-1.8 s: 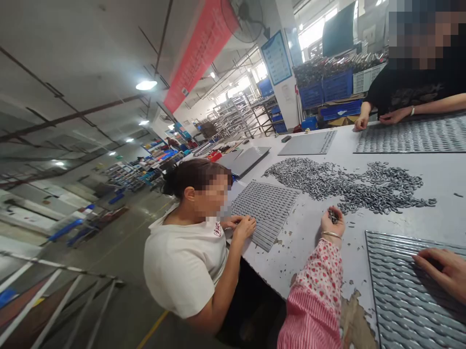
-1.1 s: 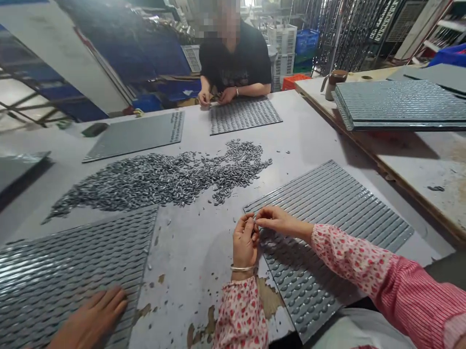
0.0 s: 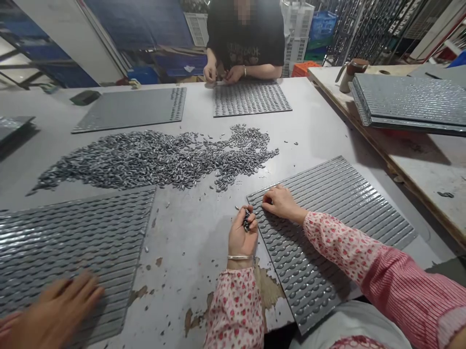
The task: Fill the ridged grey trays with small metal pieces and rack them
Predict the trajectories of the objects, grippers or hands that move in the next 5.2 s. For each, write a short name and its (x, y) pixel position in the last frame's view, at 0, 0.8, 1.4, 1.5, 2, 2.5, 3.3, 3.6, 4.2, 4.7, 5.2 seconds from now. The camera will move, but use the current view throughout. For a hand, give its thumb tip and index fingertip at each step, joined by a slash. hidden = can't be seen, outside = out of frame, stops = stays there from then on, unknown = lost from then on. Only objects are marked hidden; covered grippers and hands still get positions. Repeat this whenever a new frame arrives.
handful of small metal pieces: (247, 221) (243, 220) (256, 218) (258, 218) (245, 220) (251, 221) (242, 222) (242, 221) (224, 225) (233, 221) (243, 221)
left hand: (245, 210)/(245, 209) (243, 211)/(244, 205) (256, 208)/(257, 207) (258, 208)/(260, 210) (246, 211)/(246, 207) (251, 209)/(251, 207) (242, 209)/(243, 203) (239, 209)/(243, 205) (217, 215)/(214, 212) (229, 213)/(228, 205) (242, 211)/(242, 206)
right hand: (264, 204)/(266, 204) (269, 197)/(265, 199) (263, 203)/(262, 202) (260, 209)/(260, 206) (275, 196)/(276, 197) (269, 197)/(270, 198) (263, 194)/(263, 195) (261, 199)/(263, 199) (245, 203)/(247, 201) (256, 190)/(251, 187) (269, 195)/(269, 196)

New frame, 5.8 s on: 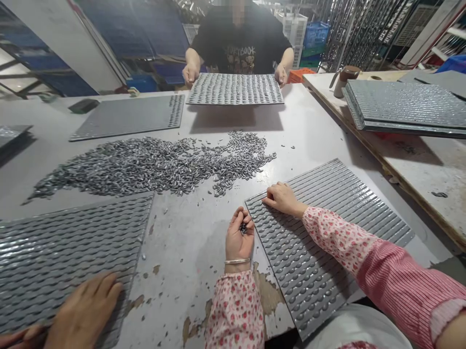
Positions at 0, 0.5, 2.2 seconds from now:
ridged grey tray filled with metal pieces: (236, 89) (236, 89) (224, 139)
handful of small metal pieces: (243, 227) (245, 225) (223, 237)
left hand: (242, 214)/(242, 209) (244, 211)/(244, 209) (166, 188)/(166, 190)
right hand: (264, 201)/(270, 200) (257, 205)/(261, 202) (280, 139)/(280, 142)

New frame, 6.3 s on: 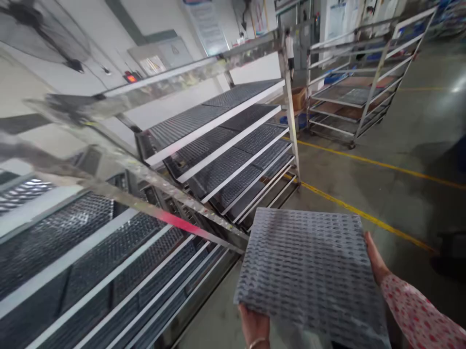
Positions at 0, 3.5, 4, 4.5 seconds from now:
ridged grey tray filled with metal pieces: (309, 271) (239, 184) (241, 186) hidden
left hand: (241, 301)/(250, 289) (235, 215)/(237, 217) unknown

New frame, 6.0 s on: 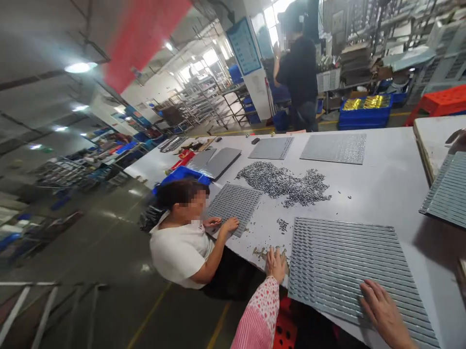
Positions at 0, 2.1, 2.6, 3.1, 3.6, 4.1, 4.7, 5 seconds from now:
handful of small metal pieces: (282, 226) (284, 229) (288, 243) (289, 288) (292, 282) (292, 277) (298, 289) (300, 292)
left hand: (284, 262)/(280, 249) (288, 223)/(286, 220) (293, 235)/(293, 233) (296, 272)/(297, 273) (295, 272)/(297, 275) (295, 269)/(297, 270) (302, 282)/(304, 283) (305, 285)/(306, 287)

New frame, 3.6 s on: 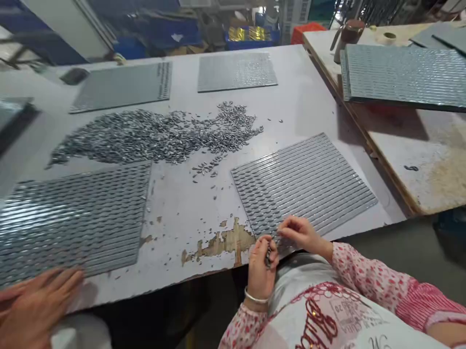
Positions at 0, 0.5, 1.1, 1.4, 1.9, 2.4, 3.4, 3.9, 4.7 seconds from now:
handful of small metal pieces: (268, 256) (266, 249) (281, 258) (285, 258) (285, 255) (282, 256) (287, 254) (284, 247) (272, 247)
left hand: (265, 240)/(268, 240) (264, 236)/(266, 235) (281, 243)/(282, 243) (286, 244)/(286, 244) (291, 243)/(290, 244) (282, 241)/(283, 239) (288, 242)/(289, 242) (293, 241)/(290, 240) (270, 230)/(275, 232)
right hand: (282, 230)/(283, 232) (300, 216)/(298, 216) (307, 238)/(301, 239) (303, 240)/(304, 243) (299, 253)/(297, 244) (304, 231)/(303, 232) (298, 234)/(300, 236) (295, 249)/(292, 237) (302, 226)/(303, 229)

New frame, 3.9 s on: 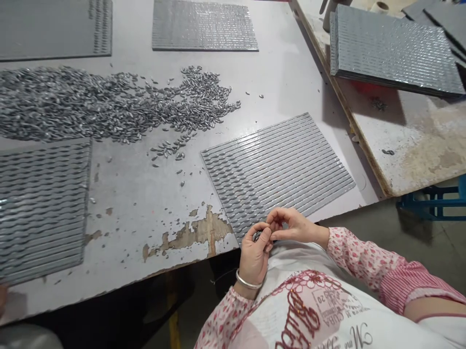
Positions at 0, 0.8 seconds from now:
handful of small metal pieces: (258, 237) (245, 237)
left hand: (269, 229)/(267, 228) (244, 220)/(250, 222)
right hand: (271, 238)/(268, 225) (280, 213)/(281, 216)

